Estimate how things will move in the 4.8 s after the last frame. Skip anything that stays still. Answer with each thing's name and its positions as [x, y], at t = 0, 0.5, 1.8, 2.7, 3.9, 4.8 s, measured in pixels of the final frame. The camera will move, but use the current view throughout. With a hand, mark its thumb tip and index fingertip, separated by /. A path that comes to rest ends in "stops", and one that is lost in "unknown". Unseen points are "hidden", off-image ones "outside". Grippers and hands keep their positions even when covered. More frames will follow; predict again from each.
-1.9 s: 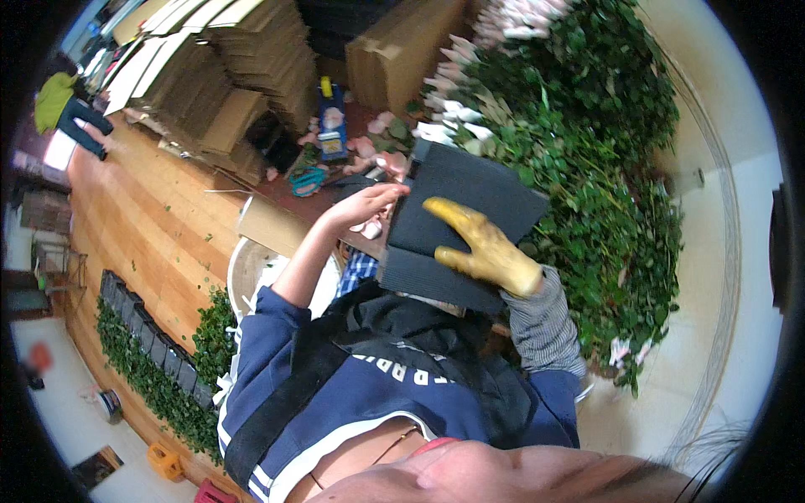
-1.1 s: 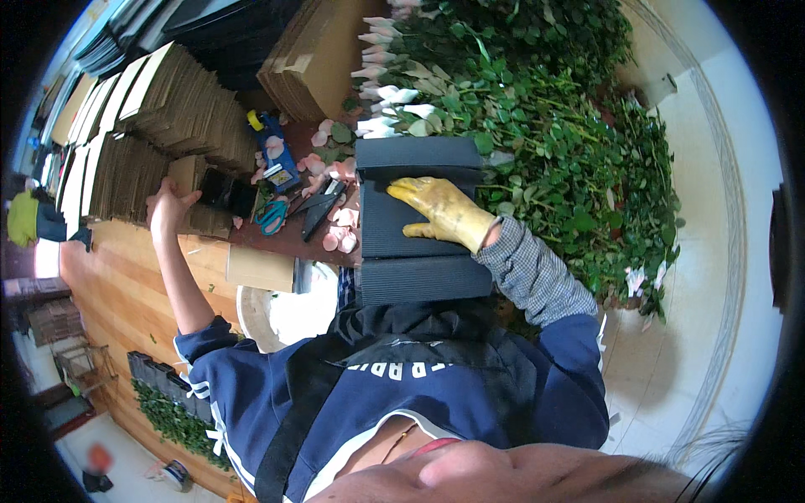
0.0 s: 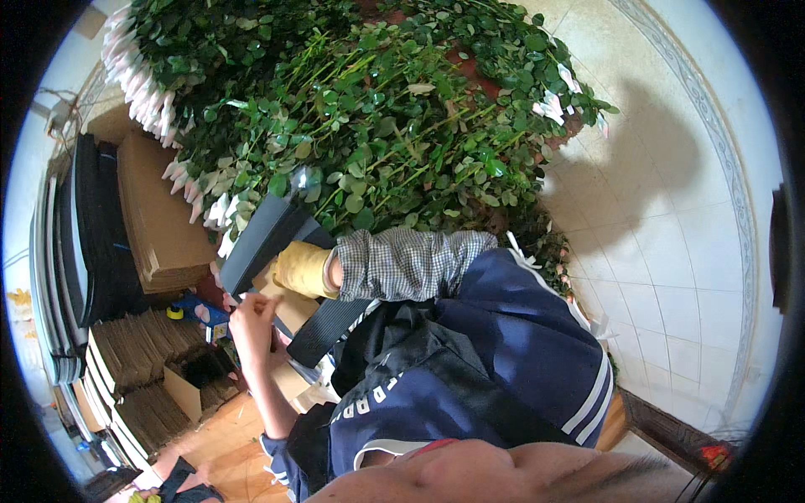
small brown cardboard piece: [287, 302] [279, 298] [279, 305] [270, 299] stops
bunch of roses with netted buds: [516, 63] [516, 63] [527, 32] [374, 163] [359, 246] [337, 259]
left hand: [286, 307]/[269, 310] [316, 326]/[295, 308] [320, 324]/[285, 301] [316, 304]/[351, 289] [301, 320]/[286, 301] [280, 337]/[266, 312]
right hand: [305, 292]/[291, 281] [392, 191]/[388, 175] outside [382, 191]/[376, 167] [374, 246]/[367, 218] [509, 35]/[517, 19]

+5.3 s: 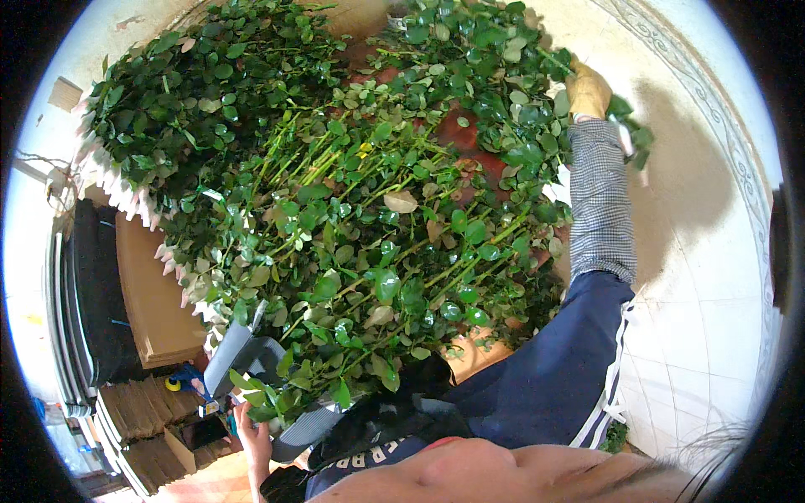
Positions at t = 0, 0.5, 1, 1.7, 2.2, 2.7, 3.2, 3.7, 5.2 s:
bunch of roses with netted buds: [560, 73] [560, 80] [324, 296] [372, 328] [299, 327] [292, 324] [240, 380] [327, 390] [329, 360]
left hand: [264, 420]/[254, 403] [254, 416]/[243, 395] [236, 363]/[270, 336] [325, 414]/[354, 391] [136, 354]/[147, 319] [281, 409]/[280, 383] [229, 416]/[263, 437] [284, 454]/[323, 454] [277, 415]/[264, 400]
right hand: [561, 82]/[566, 68] [595, 84]/[568, 52] [325, 242]/[307, 232] [417, 263]/[386, 243] [367, 243]/[363, 218] [317, 266]/[321, 237] [329, 300]/[331, 268] [345, 310]/[305, 287] [335, 304]/[325, 282]

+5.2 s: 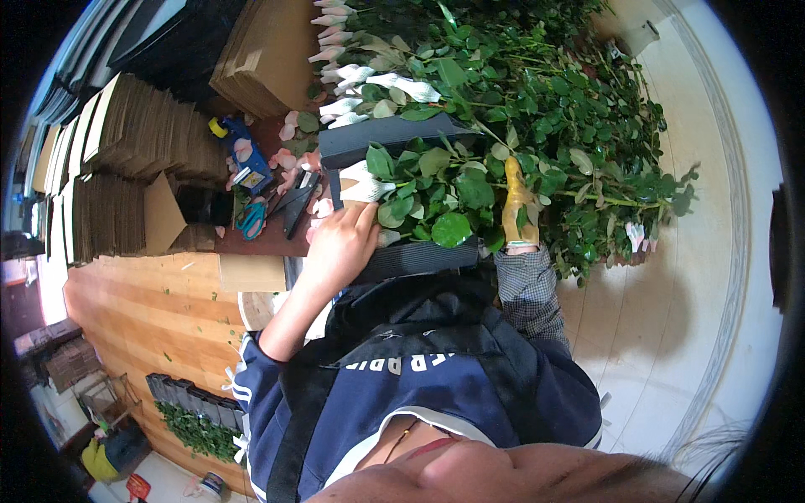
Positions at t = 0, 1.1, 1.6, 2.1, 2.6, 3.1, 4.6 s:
single rose with netted bud: [472, 103] [472, 103] [480, 93] [555, 66] [446, 162] [434, 164] [380, 147]
left hand: [373, 231]/[370, 206] [359, 220]/[357, 186] [372, 222]/[367, 187] [384, 220]/[376, 183] [395, 220]/[376, 188] [385, 219]/[373, 189] [372, 232]/[353, 226]
right hand: [513, 173]/[503, 152] [499, 200]/[510, 178] [536, 111]/[535, 90] [618, 82]/[615, 63] [502, 185]/[489, 167] [501, 181]/[498, 164] [410, 225]/[419, 220]

